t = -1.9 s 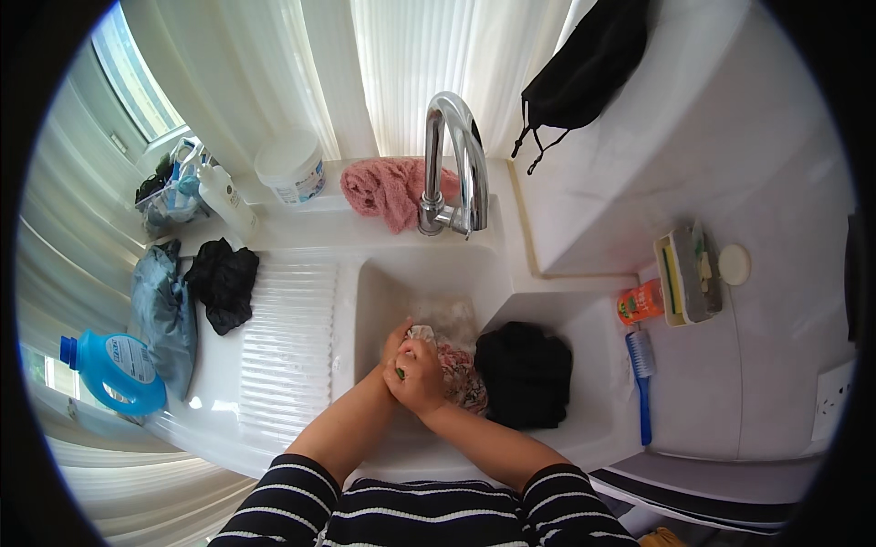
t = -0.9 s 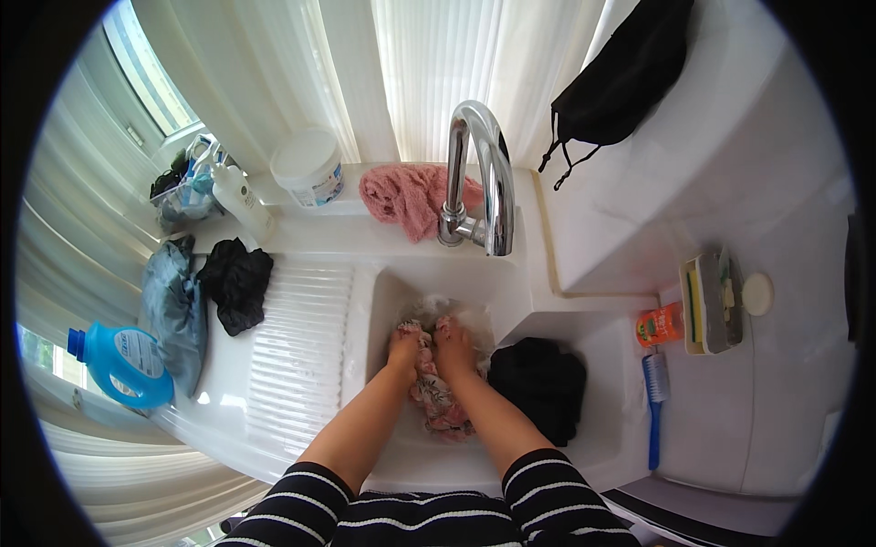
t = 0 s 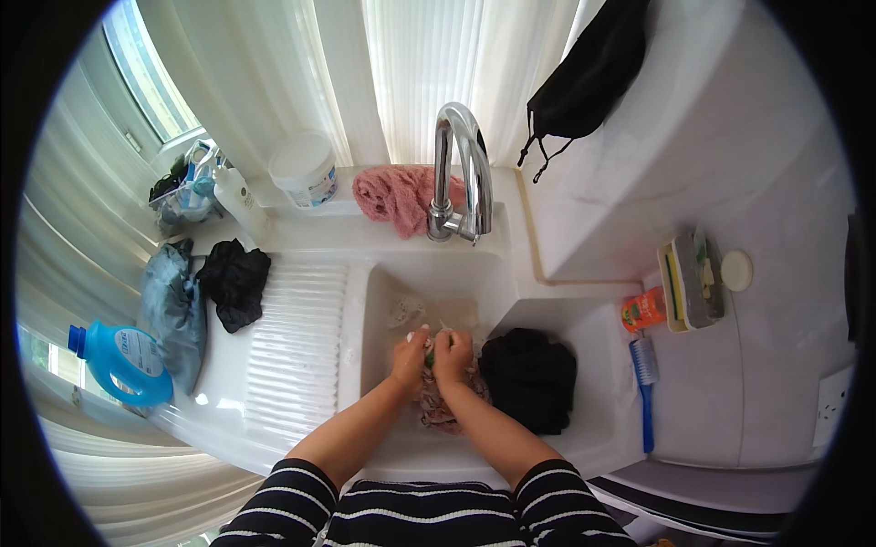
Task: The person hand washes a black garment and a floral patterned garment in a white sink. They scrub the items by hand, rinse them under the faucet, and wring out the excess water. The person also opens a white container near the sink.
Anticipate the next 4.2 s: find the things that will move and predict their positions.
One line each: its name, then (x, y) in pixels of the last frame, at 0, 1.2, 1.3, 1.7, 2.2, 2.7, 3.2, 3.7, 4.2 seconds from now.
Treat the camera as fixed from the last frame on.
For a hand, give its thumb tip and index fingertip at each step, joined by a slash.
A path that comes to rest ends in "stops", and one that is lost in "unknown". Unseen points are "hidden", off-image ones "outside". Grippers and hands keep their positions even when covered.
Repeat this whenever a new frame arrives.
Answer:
pink floral garment: (434, 392) (437, 396) (436, 394) (444, 385) (431, 383) (434, 381) (465, 382) (437, 388) (429, 319)
left hand: (424, 326)/(432, 337) (425, 332)/(435, 339) (435, 342)/(441, 349) (422, 327)/(428, 332) (408, 321)/(414, 331) (424, 329)/(441, 332) (419, 326)/(430, 330) (423, 316)/(429, 329) (362, 270)/(363, 286)
right hand: (438, 334)/(441, 341) (441, 334)/(444, 340) (444, 337)/(447, 341) (448, 313)/(458, 322) (430, 347)/(432, 338) (439, 335)/(449, 338) (419, 349)/(423, 357) (442, 328)/(445, 340) (482, 267)/(497, 298)

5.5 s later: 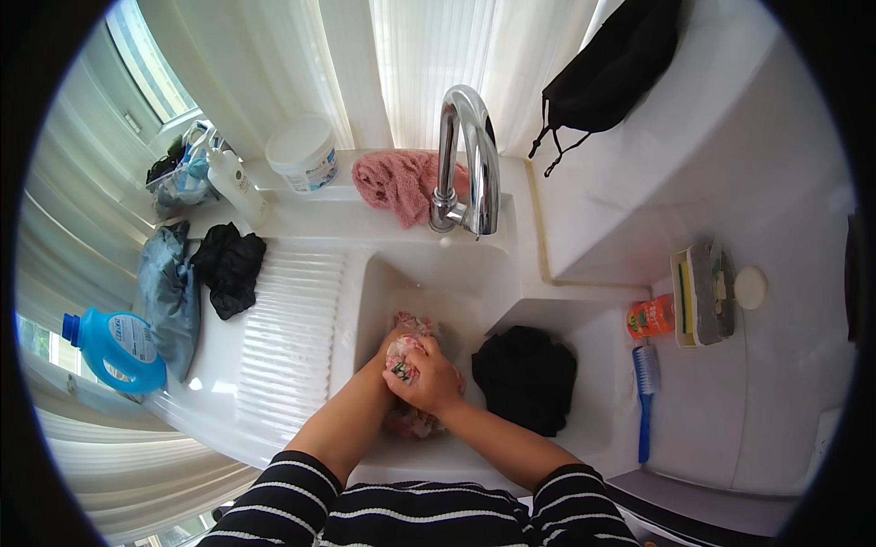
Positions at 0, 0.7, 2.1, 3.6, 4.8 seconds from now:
pink floral garment: (408, 366) (417, 367) (408, 361) (425, 370) (424, 387)
left hand: (424, 335)/(431, 338) (410, 324)/(423, 330) (389, 309)/(417, 313) (407, 317)/(386, 314) (412, 325)/(428, 328)
right hand: (404, 365)/(411, 353) (402, 356)/(412, 353) (394, 355)/(404, 340) (422, 333)/(434, 307) (419, 337)/(424, 338)

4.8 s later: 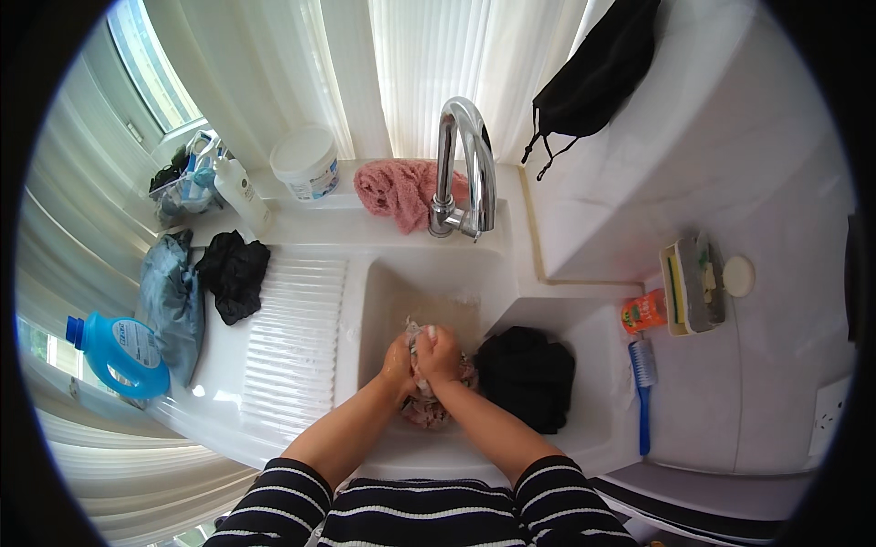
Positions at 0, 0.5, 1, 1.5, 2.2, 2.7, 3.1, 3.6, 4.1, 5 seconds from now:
pink floral garment: (426, 388) (433, 370) (431, 370) (422, 385) (445, 378) (432, 362) (425, 377) (432, 370) (430, 384) (433, 359)
left hand: (412, 328)/(428, 331) (412, 317)/(426, 322) (419, 339)/(408, 325) (407, 314)/(433, 324) (404, 329)/(421, 340) (416, 336)/(397, 321) (398, 312)/(413, 326) (417, 334)/(436, 333) (420, 325)/(433, 333) (421, 337)/(410, 327)
right hand: (419, 339)/(425, 341) (452, 304)/(459, 310) (435, 328)/(441, 308) (411, 345)/(424, 334) (401, 352)/(413, 351) (446, 319)/(457, 300) (414, 335)/(426, 324) (426, 329)/(437, 325) (409, 350)/(416, 339) (437, 336)/(445, 307)

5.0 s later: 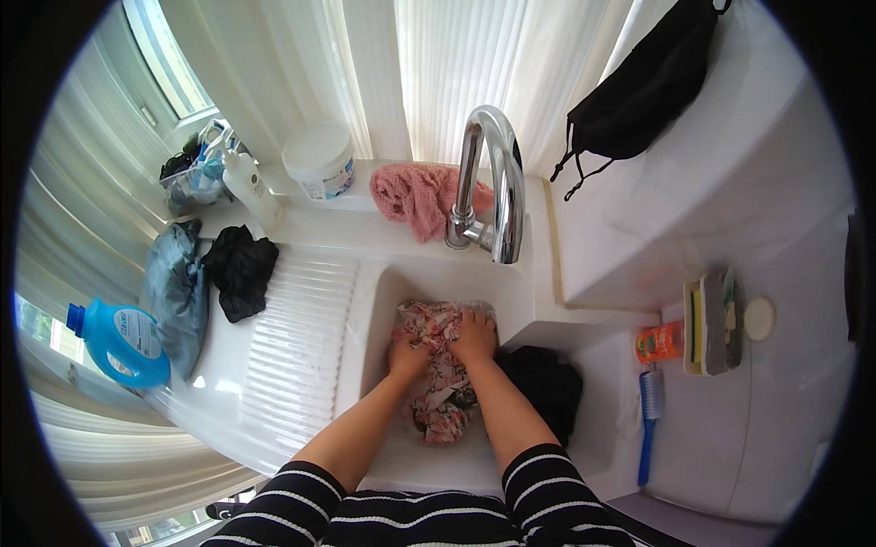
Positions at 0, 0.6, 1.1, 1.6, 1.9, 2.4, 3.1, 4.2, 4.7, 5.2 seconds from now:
pink floral garment: (441, 369) (440, 379) (440, 375) (427, 394) (439, 373) (431, 377) (451, 386) (441, 371) (429, 371) (436, 380)
left hand: (431, 347)/(420, 335) (428, 344)/(445, 341) (420, 335)/(434, 344) (413, 335)/(426, 342) (415, 328)/(411, 323) (429, 322)/(413, 306) (416, 343)/(431, 350) (425, 330)/(412, 325) (414, 306)/(412, 307) (424, 328)/(446, 339)
right hand: (447, 347)/(458, 318) (444, 340)/(454, 331) (410, 366)/(422, 358) (413, 353)/(423, 350) (462, 311)/(475, 303) (440, 341)/(453, 328) (404, 364)/(416, 364) (460, 315)/(474, 298) (442, 334)/(449, 318) (440, 343)/(450, 337)

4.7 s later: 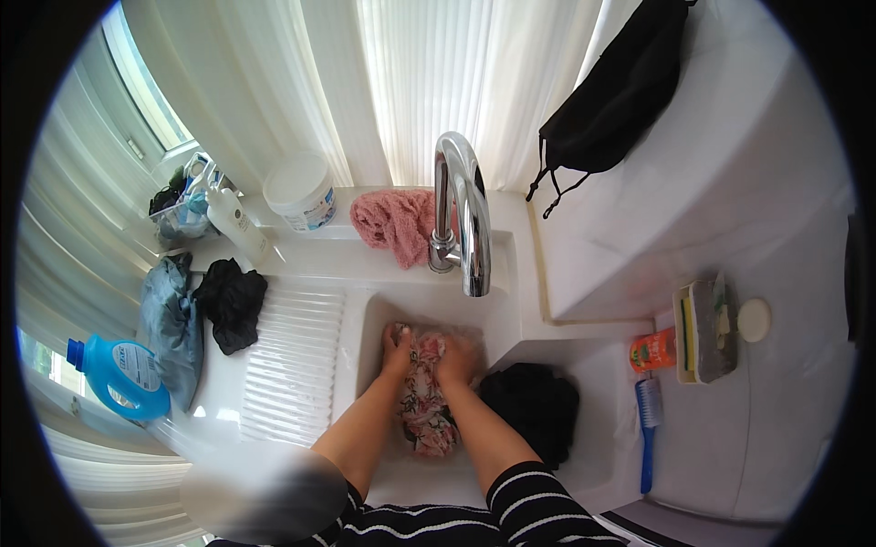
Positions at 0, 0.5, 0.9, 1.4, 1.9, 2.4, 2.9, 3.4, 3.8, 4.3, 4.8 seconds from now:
pink floral garment: (426, 391) (432, 401) (427, 407) (438, 393) (430, 394) (429, 409) (447, 415) (424, 428) (433, 390) (427, 405) (433, 405)
left hand: (407, 328)/(406, 328) (417, 350)/(440, 360) (415, 357)/(436, 368) (419, 347)/(414, 349) (427, 341)/(421, 335) (411, 361)/(433, 366) (398, 369)/(417, 382) (416, 379)/(432, 386) (419, 369)/(408, 342) (413, 333)/(412, 337) (403, 359)/(426, 370)
right hand: (437, 354)/(443, 338) (434, 365)/(443, 358) (432, 367)/(444, 363) (462, 329)/(474, 325) (441, 352)/(448, 344) (435, 370)/(436, 365) (385, 417)/(397, 412) (416, 376)/(428, 384) (440, 366)/(444, 339) (416, 374)/(425, 359) (397, 405)/(415, 406)

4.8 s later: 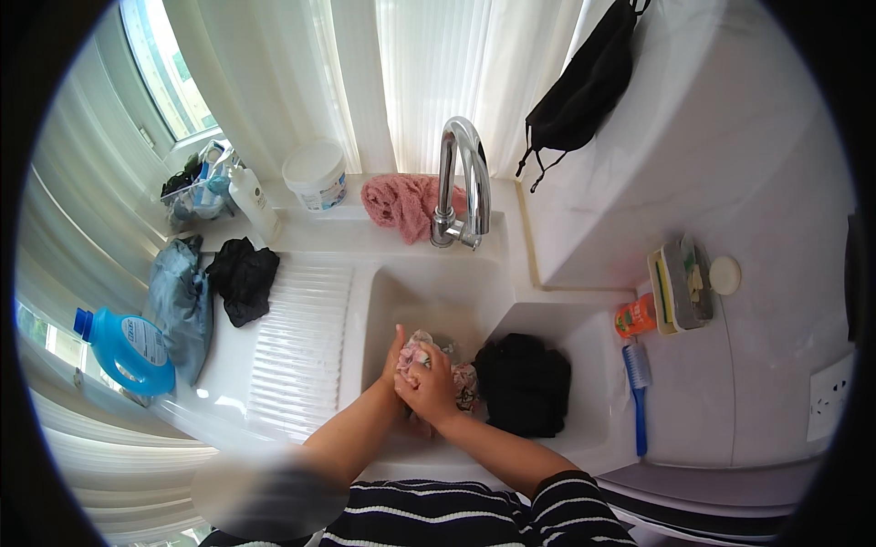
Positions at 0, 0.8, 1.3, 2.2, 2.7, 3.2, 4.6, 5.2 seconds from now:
pink floral garment: (435, 372) (453, 387) (432, 366) (438, 379) (451, 385) (435, 390) (428, 393) (432, 385)
left hand: (406, 332)/(428, 341) (414, 344)/(429, 351) (412, 327)/(399, 329) (416, 331)/(438, 335) (411, 332)/(422, 342) (427, 337)/(437, 344) (402, 317)/(425, 326) (404, 326)/(421, 331)
right hand: (403, 370)/(419, 371) (405, 361)/(416, 362) (440, 342)/(450, 318) (432, 356)/(431, 346) (410, 360)/(421, 367) (437, 337)/(441, 346) (410, 351)/(412, 338) (419, 351)/(424, 343)

